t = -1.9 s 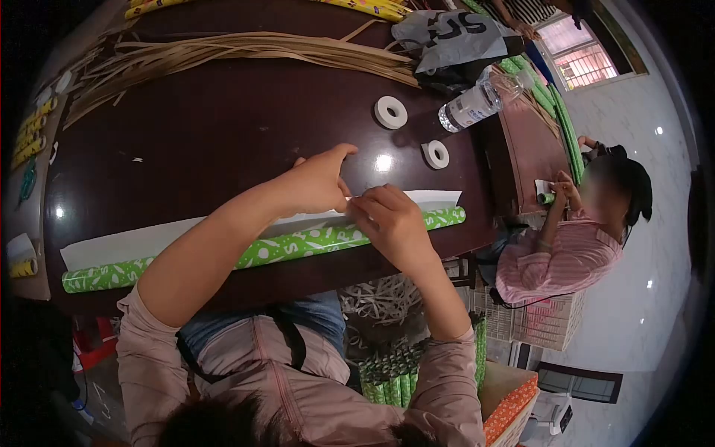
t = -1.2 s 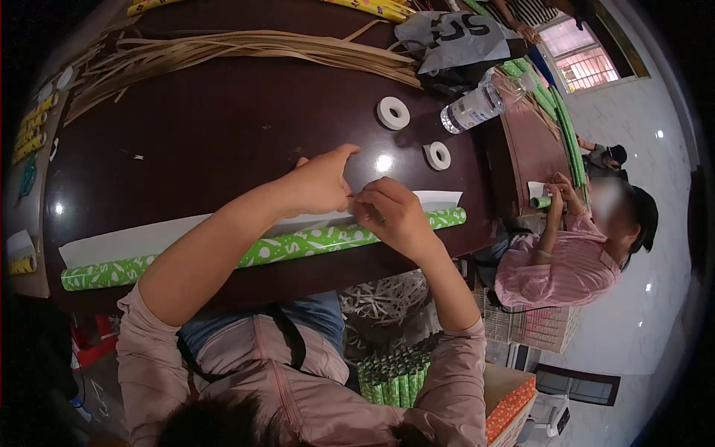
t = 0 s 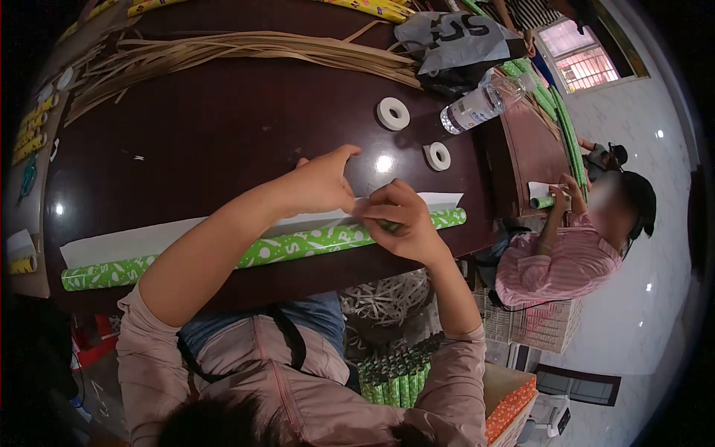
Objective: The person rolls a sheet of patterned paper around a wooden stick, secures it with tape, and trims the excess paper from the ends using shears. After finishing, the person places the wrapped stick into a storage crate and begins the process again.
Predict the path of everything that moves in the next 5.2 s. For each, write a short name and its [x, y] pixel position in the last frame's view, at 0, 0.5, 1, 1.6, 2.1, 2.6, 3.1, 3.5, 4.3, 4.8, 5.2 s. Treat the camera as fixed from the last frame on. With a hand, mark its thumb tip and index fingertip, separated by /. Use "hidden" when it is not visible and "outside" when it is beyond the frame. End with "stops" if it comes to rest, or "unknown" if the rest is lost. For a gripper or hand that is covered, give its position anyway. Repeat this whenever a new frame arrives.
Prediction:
right hand: [369, 224]/[361, 213] [369, 200]/[368, 196] [368, 210]/[363, 202] [364, 210]/[362, 203] [366, 210]/[361, 202] [362, 209]/[365, 201] [373, 204]/[367, 197] [373, 204]/[369, 196] [360, 217]/[371, 215] stops

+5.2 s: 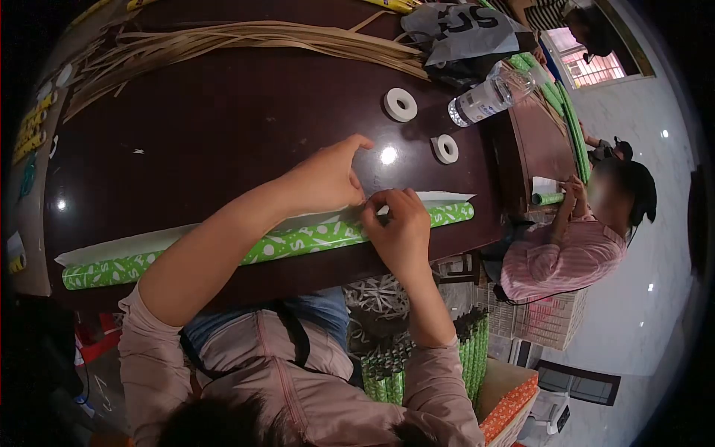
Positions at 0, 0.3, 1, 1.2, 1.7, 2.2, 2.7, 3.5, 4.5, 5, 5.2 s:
green patterned paper roll: [284, 241] [284, 241] [284, 242] [284, 241] [287, 241] [290, 240] [300, 236] [283, 238] [262, 253] [271, 256] [269, 257]
left hand: [359, 198]/[371, 149] [359, 196]/[369, 148] [356, 196]/[369, 145] [356, 195]/[369, 144] [350, 185]/[366, 146] [361, 194]/[371, 164] [339, 172]/[364, 152] [292, 260]/[310, 223] [289, 271]/[295, 238] [320, 234]/[316, 214] [320, 233]/[315, 215]
right hand: [369, 208]/[376, 206] [368, 207]/[376, 206] [365, 205]/[373, 205] [367, 205]/[374, 204] [393, 188]/[392, 179] [388, 187]/[388, 183] [450, 176]/[448, 166] [336, 253]/[342, 230] [329, 211]/[330, 207] [334, 217]/[331, 211] [339, 218]/[333, 210]

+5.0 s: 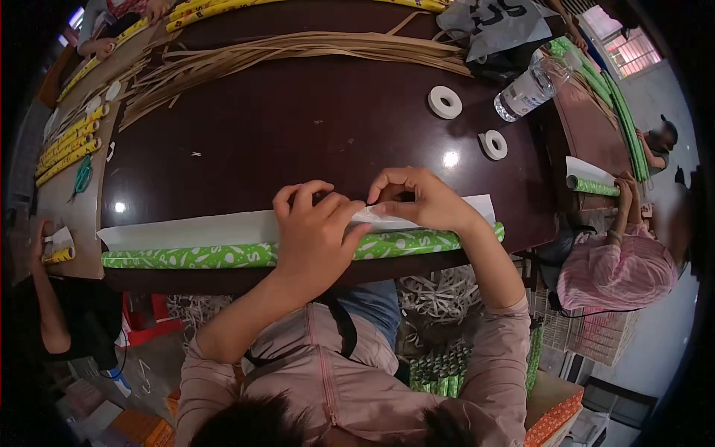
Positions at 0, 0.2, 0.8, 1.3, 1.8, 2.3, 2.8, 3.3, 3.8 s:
green patterned paper roll: [315, 247] [313, 248] [308, 250] [299, 251] [296, 251] [297, 252] [298, 250] [299, 249] [305, 240]
left hand: [363, 228]/[359, 208] [363, 227]/[358, 209] [364, 227]/[357, 209] [358, 226]/[354, 212] [356, 227]/[352, 212] [358, 226]/[354, 213] [358, 219]/[360, 188] [362, 262]/[354, 239] [362, 261]/[357, 224]
right hand: [377, 212]/[374, 206] [382, 213]/[377, 204] [375, 210]/[373, 208] [377, 223]/[374, 216] [380, 221]/[379, 216] [378, 224]/[379, 220] [374, 204]/[376, 199] [371, 195]/[374, 193] [367, 190]/[369, 188]

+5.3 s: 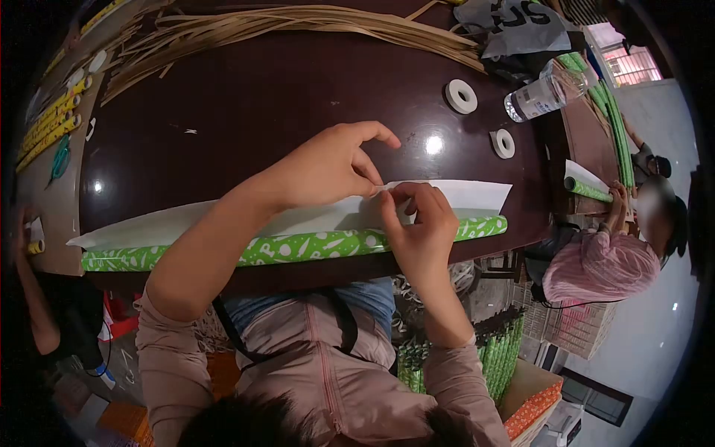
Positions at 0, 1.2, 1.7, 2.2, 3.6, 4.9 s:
green patterned paper roll: [306, 242] [302, 246] [302, 241] [343, 239] [360, 231] [334, 234]
white tape backing strip: [390, 186] [390, 190] [421, 184] [574, 242] hidden hidden
left hand: [375, 190]/[394, 150] [372, 193]/[400, 147] [359, 177]/[382, 146] [361, 181]/[381, 147] [264, 267]/[274, 233] [205, 260]/[207, 233]
right hand: [385, 199]/[396, 196] [386, 199]/[393, 196] [431, 191]/[441, 194] [592, 259]/[594, 268] [387, 249]/[400, 227] [282, 22]/[281, 21]

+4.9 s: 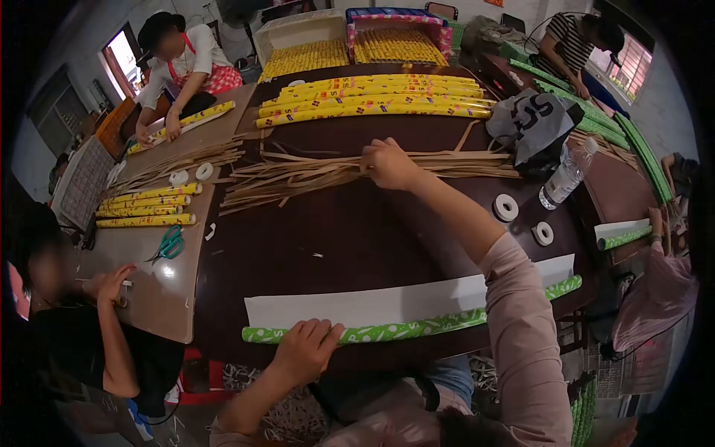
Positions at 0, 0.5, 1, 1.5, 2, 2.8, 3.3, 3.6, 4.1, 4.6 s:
green patterned paper roll: [430, 323] [428, 320] [423, 327] [418, 334] [411, 333] [415, 332] stops
long brown paper strip: [366, 167] [513, 136] [509, 170] [491, 247] [423, 360] [453, 366] [398, 348] [396, 321] [435, 381] [363, 339]
right hand: [372, 172]/[371, 171] [489, 21]/[487, 20] unknown

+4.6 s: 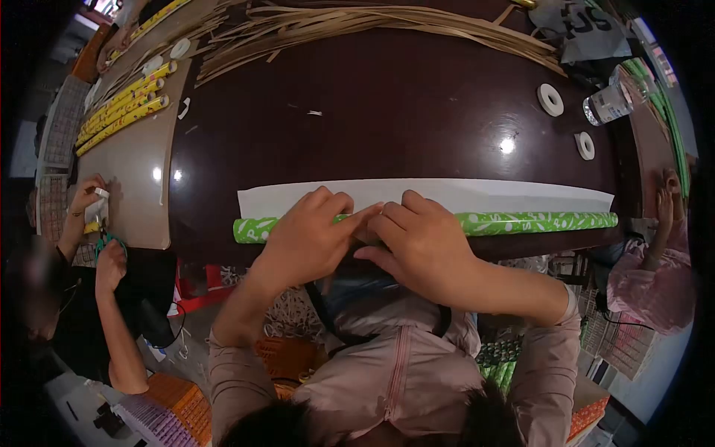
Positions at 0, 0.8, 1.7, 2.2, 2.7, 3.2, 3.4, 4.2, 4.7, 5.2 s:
green patterned paper roll: [447, 222] [484, 213] [441, 216] [357, 220] [345, 221] [344, 220] [345, 220] [346, 220] stops
long brown paper strip: [374, 229] [433, 240] [391, 181] [319, 198] [320, 197] [323, 196] [325, 196] [328, 197] stops
left hand: [350, 235]/[377, 205] [352, 241]/[357, 221] [280, 240]/[272, 208] stops
right hand: [371, 252]/[381, 233] [389, 236]/[374, 240] [323, 141]/[317, 155] [282, 200]/[289, 201] [297, 200]/[303, 198] [305, 197]/[311, 197] [307, 198]/[313, 198] [308, 196]/[316, 198] [308, 195]/[319, 198] [307, 197]/[322, 196]

